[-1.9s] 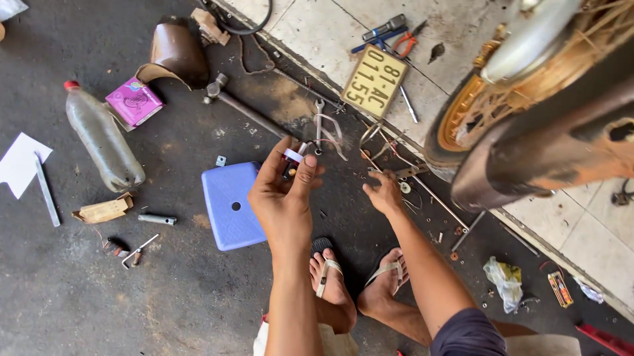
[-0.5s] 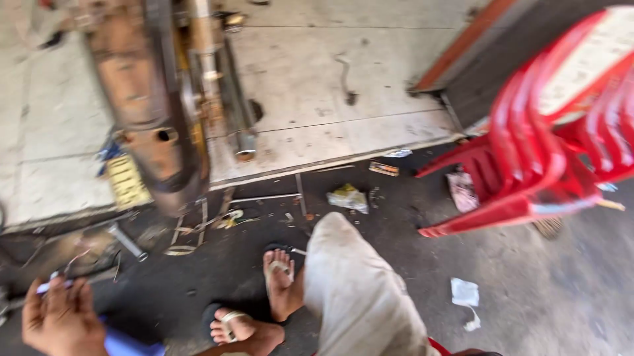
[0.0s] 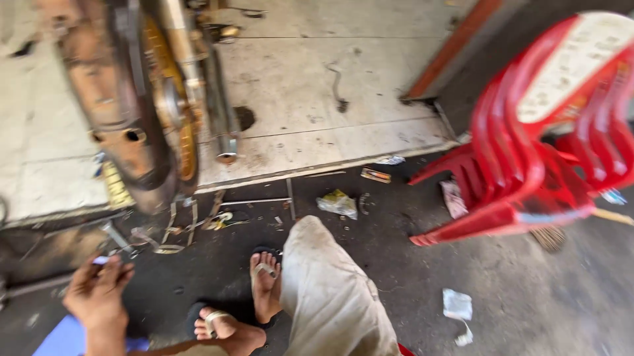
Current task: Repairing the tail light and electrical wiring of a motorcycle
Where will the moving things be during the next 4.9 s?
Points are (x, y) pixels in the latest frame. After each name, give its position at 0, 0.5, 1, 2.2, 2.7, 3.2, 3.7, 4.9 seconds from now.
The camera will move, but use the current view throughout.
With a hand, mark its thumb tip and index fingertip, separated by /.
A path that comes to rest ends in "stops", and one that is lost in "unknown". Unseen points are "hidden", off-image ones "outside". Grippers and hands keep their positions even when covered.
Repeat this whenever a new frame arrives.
small signal lamp with white collar and wires: (101, 261) (160, 262) (192, 243) (201, 226) (190, 217) (178, 239) (108, 291) (38, 293)
black plastic lamp bracket: hidden (295, 195) (292, 188) (269, 131) stops
yellow license plate: (116, 185) (116, 185) (116, 185) (116, 185) (116, 185) (116, 185) (116, 185) (102, 154)
left hand: (111, 262)/(99, 256) (173, 268)/(160, 252) (201, 249)/(191, 235) (209, 235)/(197, 220) (200, 228)/(189, 212) (148, 260)/(136, 241) (102, 301)/(93, 291) (40, 300)/(42, 287)
right hand: outside/(207, 333) (293, 244)/(302, 220) (287, 214)/(294, 197) (266, 192)/(261, 175) (217, 226)/(192, 205) (214, 233)/(208, 224) (132, 284)/(129, 281) (134, 155)/(140, 159)

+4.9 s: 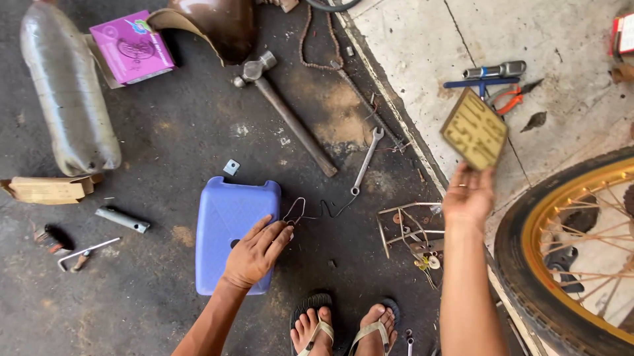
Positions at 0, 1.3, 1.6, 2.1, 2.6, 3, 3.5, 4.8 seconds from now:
small signal lamp with white collar and wires: (287, 225) (283, 234) hidden hidden hidden hidden hidden (253, 193)
yellow license plate: (474, 130) (461, 148) stops
small square metal tab with a hole: (231, 167) (231, 167) (230, 165) hidden hidden hidden (325, 202) hidden
glossy brown fender piece: (213, 25) (213, 25) (213, 25) (213, 25) (193, 36) (181, 129) (210, 137) (210, 137)
left hand: (284, 238)/(295, 221) (286, 242)/(285, 229) (284, 241)/(282, 231) (282, 242)/(284, 230) (282, 244)/(283, 232) (284, 241)/(286, 232) (279, 236)/(280, 223) (255, 201)/(248, 186)
right hand: (495, 169)/(482, 168) (339, 169)/(339, 158) (243, 173)/(230, 167) (218, 152)/(210, 141) (185, 106)/(185, 90) (190, 217)/(190, 214) (315, 210)/(312, 197) (220, 55)/(222, 51)

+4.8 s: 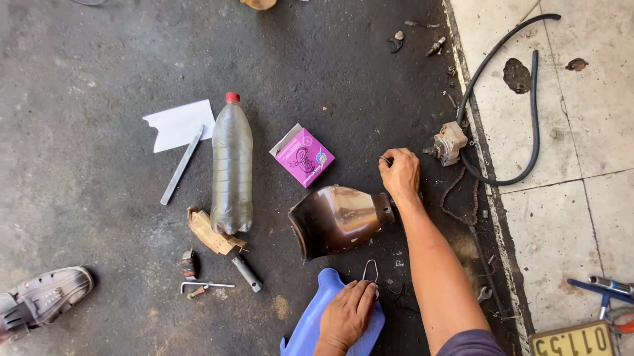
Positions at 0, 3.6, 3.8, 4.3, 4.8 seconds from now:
small signal lamp with white collar and wires: (374, 291) outside outside hidden hidden
left hand: (373, 299)/(373, 283) outside outside outside outside
right hand: (386, 160)/(388, 157) outside outside outside outside

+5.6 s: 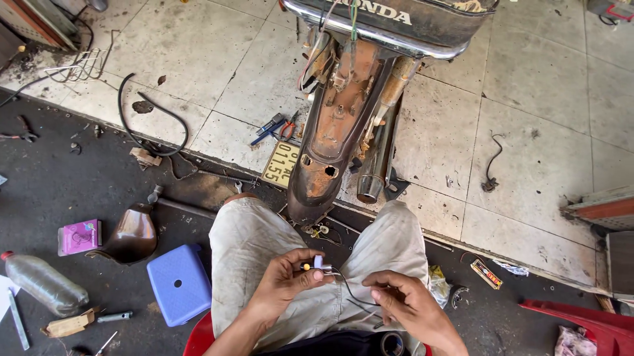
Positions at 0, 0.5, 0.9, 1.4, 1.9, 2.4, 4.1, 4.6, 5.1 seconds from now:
small signal lamp with white collar and wires: (317, 263) (278, 261) (248, 309) (244, 318) (240, 328) stops
left hand: (322, 278)/(324, 259) (283, 272)/(284, 259) (257, 322)/(258, 303) (256, 319)/(246, 289) (391, 301)/(401, 284) (351, 302)/(348, 291) unknown
right hand: (373, 297)/(365, 284) (405, 332)/(400, 317) (431, 309)/(419, 299) (411, 294)/(407, 283) (407, 301)/(407, 296) (414, 282)/(409, 272) unknown

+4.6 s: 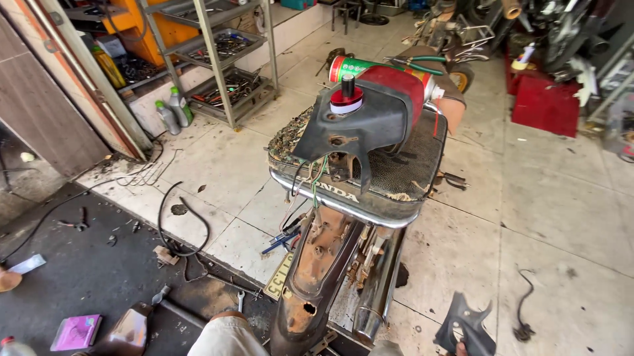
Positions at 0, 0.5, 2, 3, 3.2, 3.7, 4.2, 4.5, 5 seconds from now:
black plastic lamp bracket: hidden (373, 327) outside outside outside outside outside outside outside

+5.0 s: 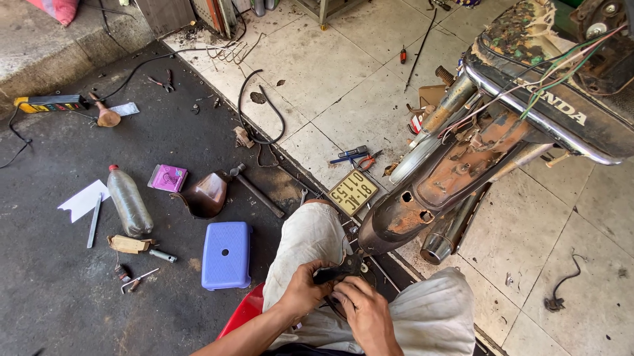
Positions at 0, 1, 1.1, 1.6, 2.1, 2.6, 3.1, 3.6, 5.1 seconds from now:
small signal lamp with white collar and wires: (297, 325) (332, 309) (337, 316) (345, 307) (350, 301) (353, 298) (358, 304) (368, 290) (416, 272)
black plastic lamp bracket: (339, 274) (346, 284) (350, 285) (354, 286) (350, 293) (354, 287) (354, 290) (367, 273) (437, 262)
left hand: (334, 289)/(339, 272) (345, 275)/(348, 270) (347, 278)/(347, 276) (349, 279)/(354, 269) (345, 288)/(349, 280) (343, 284)/(346, 275) (346, 285)/(353, 279) (348, 263)/(356, 259) (410, 273)/(419, 253)
right hand: (339, 299)/(338, 289) (429, 316)/(437, 307) (447, 304)/(451, 299) (472, 266)/(460, 253) (366, 315)/(372, 298) (385, 332)/(384, 322) (412, 298)/(407, 307) (421, 275)/(416, 284) (459, 271)/(458, 277)

